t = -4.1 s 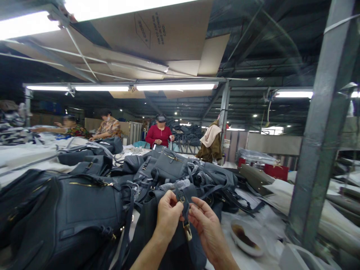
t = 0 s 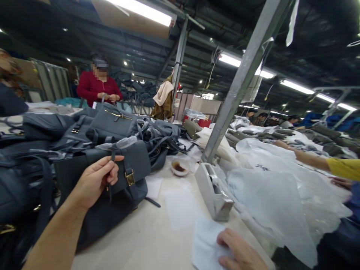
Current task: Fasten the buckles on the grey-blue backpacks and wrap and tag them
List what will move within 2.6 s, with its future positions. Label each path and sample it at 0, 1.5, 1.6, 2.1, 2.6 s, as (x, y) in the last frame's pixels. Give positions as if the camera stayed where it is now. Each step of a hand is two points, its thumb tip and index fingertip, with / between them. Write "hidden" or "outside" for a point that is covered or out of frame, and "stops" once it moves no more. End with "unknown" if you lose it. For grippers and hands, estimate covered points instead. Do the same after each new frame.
grey-blue backpack with gold buckle: (104, 191) (100, 193) (97, 194) (83, 202) (90, 198)
large white tissue sheet: (209, 244) (174, 187) (162, 181) (147, 179) (140, 187)
left hand: (120, 164)/(124, 159) (125, 166)/(125, 173) (123, 166)/(125, 174) (122, 170)/(124, 179) (121, 172)/(114, 188)
right hand: (228, 259)/(222, 252) (183, 195)/(180, 198) (169, 189)/(166, 192) (158, 172)/(164, 161) (143, 178)/(143, 177)

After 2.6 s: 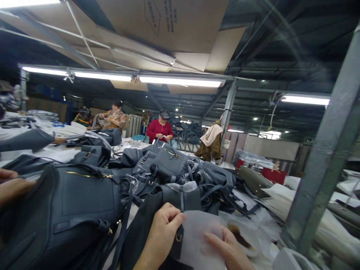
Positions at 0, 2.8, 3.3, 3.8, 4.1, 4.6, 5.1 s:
large white tissue sheet: (201, 240) (207, 224) (209, 223) (207, 221) (209, 221) (211, 220) (202, 230)
left hand: (187, 214)/(179, 228) (194, 201)/(194, 203) (194, 202)/(197, 204) (192, 203)/(195, 204) (193, 204)/(197, 206) (210, 227)/(209, 219) (196, 202)/(200, 208)

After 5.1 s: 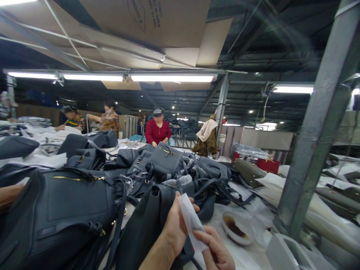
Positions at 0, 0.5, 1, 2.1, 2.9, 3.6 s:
large white tissue sheet: (193, 225) (188, 221) (188, 222) (179, 216) (182, 223) (186, 236)
left hand: (186, 198)/(192, 203) (196, 218)/(189, 211) (194, 220)/(189, 207) (178, 208)/(180, 199) (185, 202)/(183, 206) (186, 206)/(182, 206)

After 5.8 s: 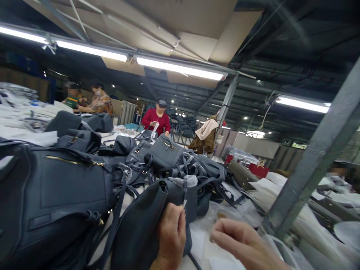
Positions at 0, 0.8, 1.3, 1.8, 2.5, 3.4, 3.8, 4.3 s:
grey-blue backpack with gold buckle: (153, 225) (154, 225) (154, 225) (154, 225) (156, 223) (156, 213) (161, 180) (157, 199)
large white tissue sheet: (184, 214) (183, 215) (186, 230) (189, 234) (187, 234) (170, 181) (163, 161) (148, 148)
left hand: (181, 212)/(187, 214) (182, 213)/(187, 213) (190, 209)/(183, 212) (193, 211)/(180, 219) (190, 211)/(180, 216) unknown
right hand: (204, 228)/(209, 241) (185, 206)/(194, 215) (189, 209)/(189, 212) (191, 215)/(186, 201) (188, 201)/(181, 192) (173, 169)/(168, 164) (179, 129)/(178, 128) (199, 116)/(183, 122)

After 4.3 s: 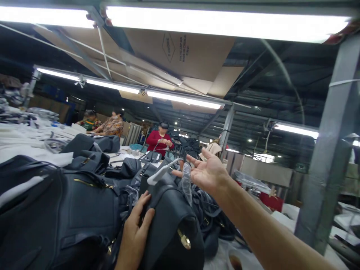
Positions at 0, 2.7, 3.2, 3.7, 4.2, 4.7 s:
grey-blue backpack with gold buckle: (168, 225) (158, 251) (158, 257) (157, 263) (158, 264) (158, 266)
left hand: (152, 208)/(151, 196) (141, 230)/(134, 224) unknown
right hand: (203, 149)/(190, 154) outside outside outside outside outside

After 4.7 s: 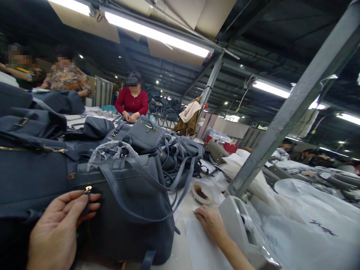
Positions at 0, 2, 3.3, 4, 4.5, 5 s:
grey-blue backpack with gold buckle: (125, 211) (121, 204) stops
small white tissue piece: (198, 212) hidden (86, 214) (83, 212) (81, 210) (82, 214)
left hand: (89, 196)/(84, 193) (75, 199)/(77, 200) (79, 205)/(77, 217) (80, 206)/(70, 218) (80, 208)/(74, 210) (80, 203)/(85, 211)

